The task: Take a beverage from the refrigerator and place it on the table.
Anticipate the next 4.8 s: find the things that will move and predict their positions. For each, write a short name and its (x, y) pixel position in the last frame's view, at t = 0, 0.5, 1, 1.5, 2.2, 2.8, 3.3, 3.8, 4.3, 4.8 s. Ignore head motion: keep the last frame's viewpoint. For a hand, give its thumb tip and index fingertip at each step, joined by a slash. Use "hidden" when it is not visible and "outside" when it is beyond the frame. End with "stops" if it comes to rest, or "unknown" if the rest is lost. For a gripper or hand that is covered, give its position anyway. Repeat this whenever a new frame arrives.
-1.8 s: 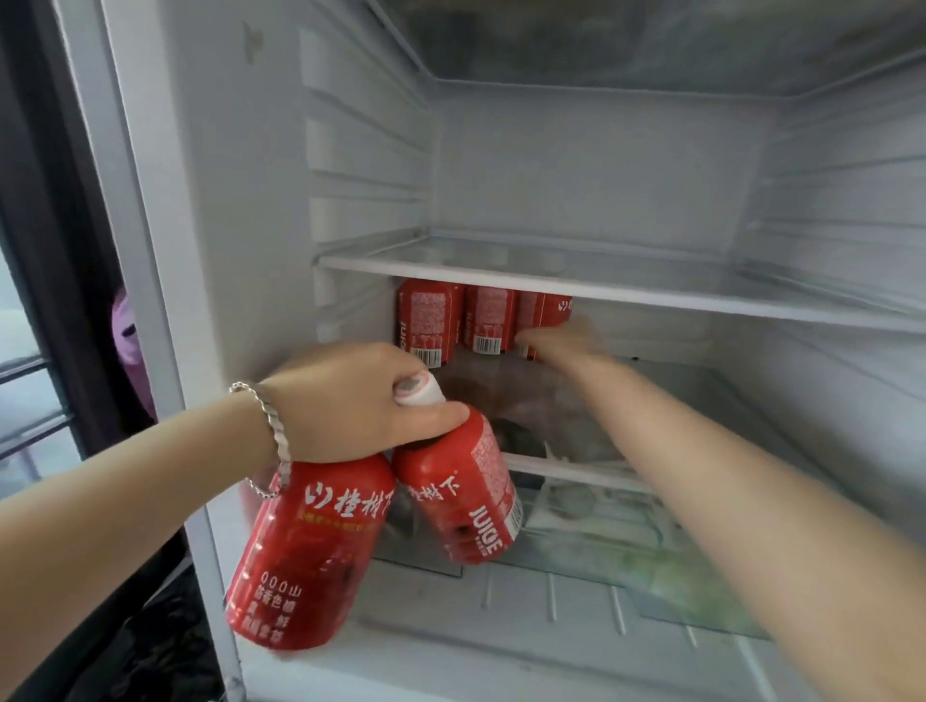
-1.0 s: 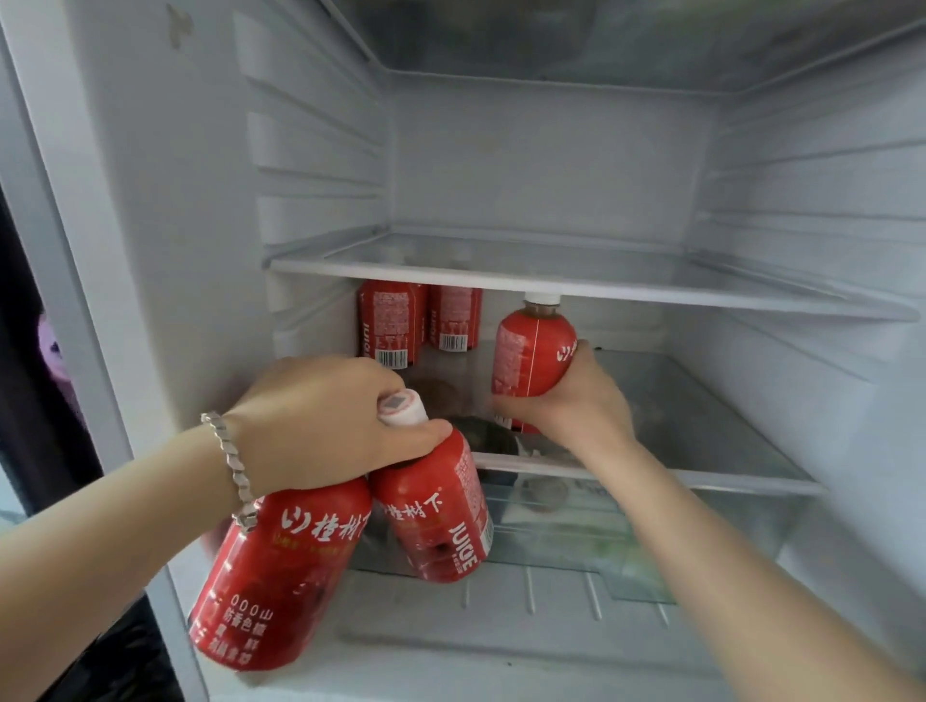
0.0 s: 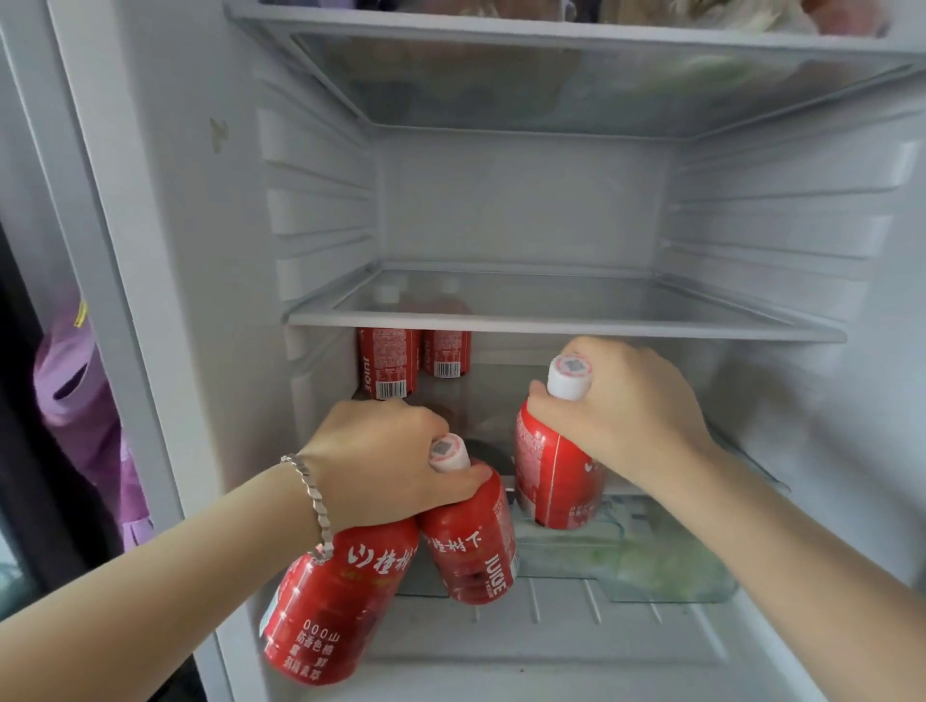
red juice bottle with white cap: (336, 593) outside hidden hidden hidden hidden hidden hidden hidden hidden
red juice bottle with white cap: (467, 527) outside hidden hidden hidden hidden hidden hidden hidden hidden
red juice bottle with white cap: (560, 456) (517, 600) hidden hidden hidden hidden hidden hidden hidden hidden
left hand: (501, 461)/(449, 454) (435, 561)/(342, 571) unknown
right hand: (525, 376)/(558, 384) (399, 543)/(452, 506) unknown

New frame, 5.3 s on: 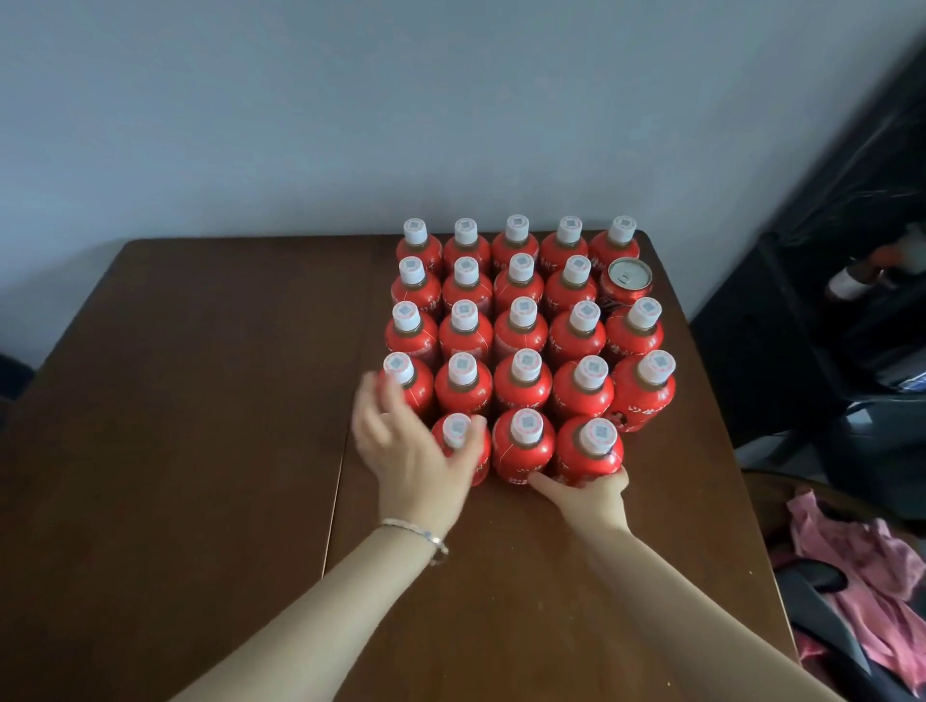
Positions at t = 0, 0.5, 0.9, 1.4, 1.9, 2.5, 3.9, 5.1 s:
red juice bottle with white cap: (589, 452) (588, 448) (590, 445) (579, 474) hidden hidden hidden hidden
left hand: (474, 414)/(391, 366) (453, 435)/(390, 427) (458, 423)/(392, 437) (504, 501)/(473, 524) unknown
right hand: (529, 476)/(609, 461) (519, 475)/(558, 455) (529, 474)/(555, 459) (598, 546)/(587, 579) unknown

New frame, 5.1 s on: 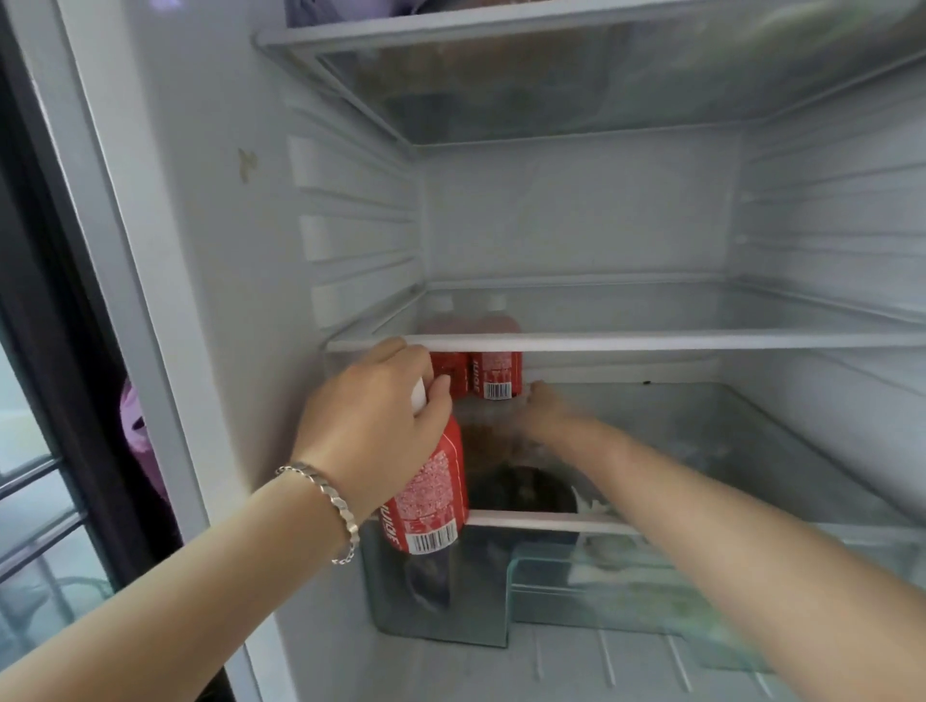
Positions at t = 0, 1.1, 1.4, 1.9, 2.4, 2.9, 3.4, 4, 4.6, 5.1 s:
red juice bottle with white cap: (424, 485) (420, 497) (408, 559) (301, 648) (319, 594) (309, 633) (300, 654) (267, 667) hidden hidden
red juice bottle with white cap: (496, 362) (553, 451) (538, 459) (465, 529) (462, 528) (458, 536) (455, 543) (452, 562) hidden hidden
red juice bottle with white cap: (449, 365) (449, 365) (449, 365) (449, 365) (444, 349) (482, 400) (558, 455) (602, 549) hidden hidden
left hand: (452, 361)/(428, 395) (513, 389)/(425, 416) (527, 533)/(457, 408) (478, 440)/(416, 469) (473, 435)/(410, 463) (478, 446)/(422, 469) (478, 454)/(422, 473) (487, 483)/(438, 485) unknown
right hand: (471, 427)/(490, 402) (495, 492)/(556, 396) (495, 540)/(524, 418) (464, 540)/(431, 457) (419, 383)/(441, 367) (450, 452)/(492, 393) (507, 400)/(546, 372) (557, 428)/(596, 433) unknown

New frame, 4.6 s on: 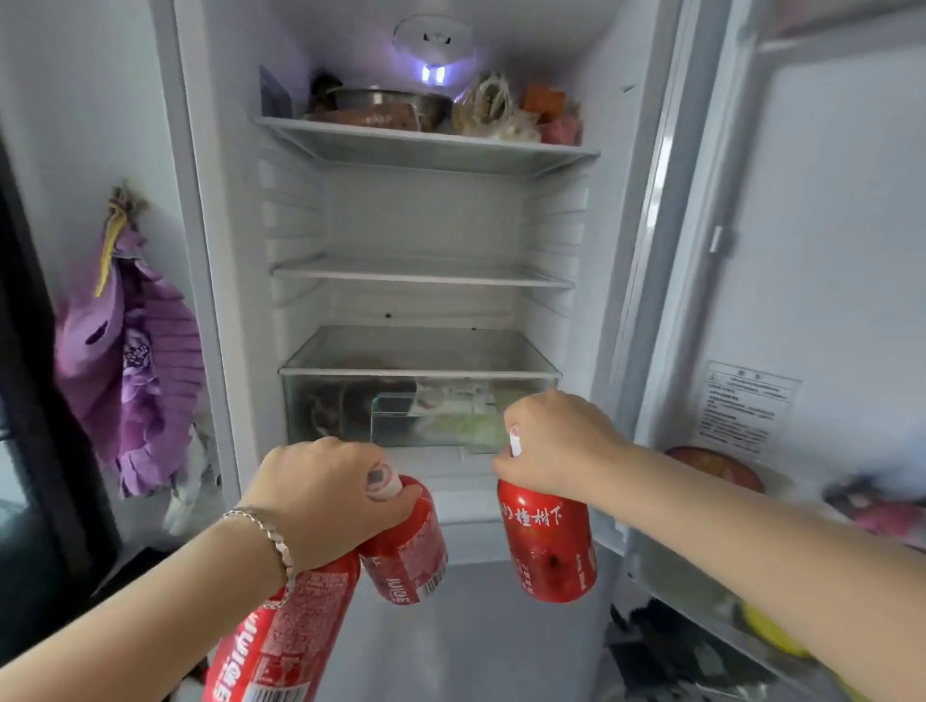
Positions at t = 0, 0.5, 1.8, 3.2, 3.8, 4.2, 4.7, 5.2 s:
red juice bottle with white cap: (284, 630) outside hidden hidden outside outside hidden hidden
red juice bottle with white cap: (401, 538) outside hidden outside outside outside hidden hidden
red juice bottle with white cap: (546, 528) outside hidden (51, 701) (141, 486) (14, 568) hidden hidden
refrigerator door with magnets and shelves: (810, 333) (810, 333) outside (363, 293) (294, 282) (236, 311) hidden hidden
left hand: (433, 472)/(384, 482) outside/(668, 684) outside outside outside outside unknown
right hand: (495, 446)/(518, 446) outside outside outside/(21, 476) (125, 395)/(138, 378) outside/(13, 478) unknown

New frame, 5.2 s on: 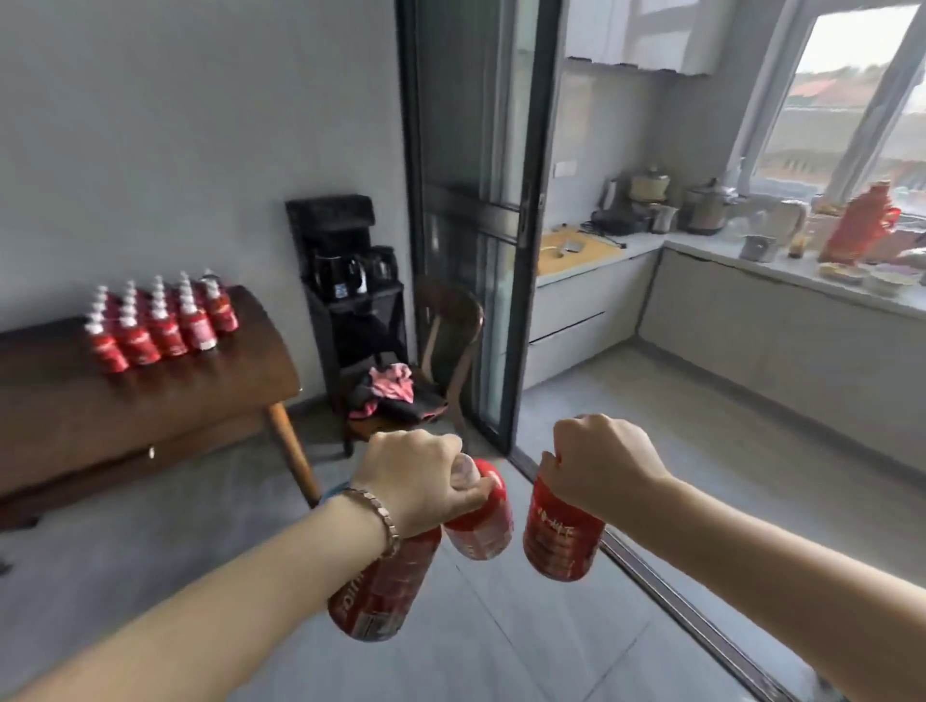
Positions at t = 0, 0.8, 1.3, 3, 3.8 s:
red juice bottle with white cap: (383, 579) (68, 387) (58, 347) (94, 352) (86, 364)
red juice bottle with white cap: (477, 511) (125, 344) (103, 319) (127, 347) (122, 354)
red juice bottle with white cap: (563, 525) (197, 353) (191, 325) (196, 312) (196, 312)
left hand: (503, 476)/(455, 458) (133, 324)/(98, 331) (110, 308)/(89, 316) (110, 346)/(95, 347) (98, 358)/(75, 354)
right hand: (538, 437)/(555, 441) (175, 317)/(192, 320) (183, 306)/(192, 308) (105, 353)/(131, 343) (95, 358)/(139, 350)

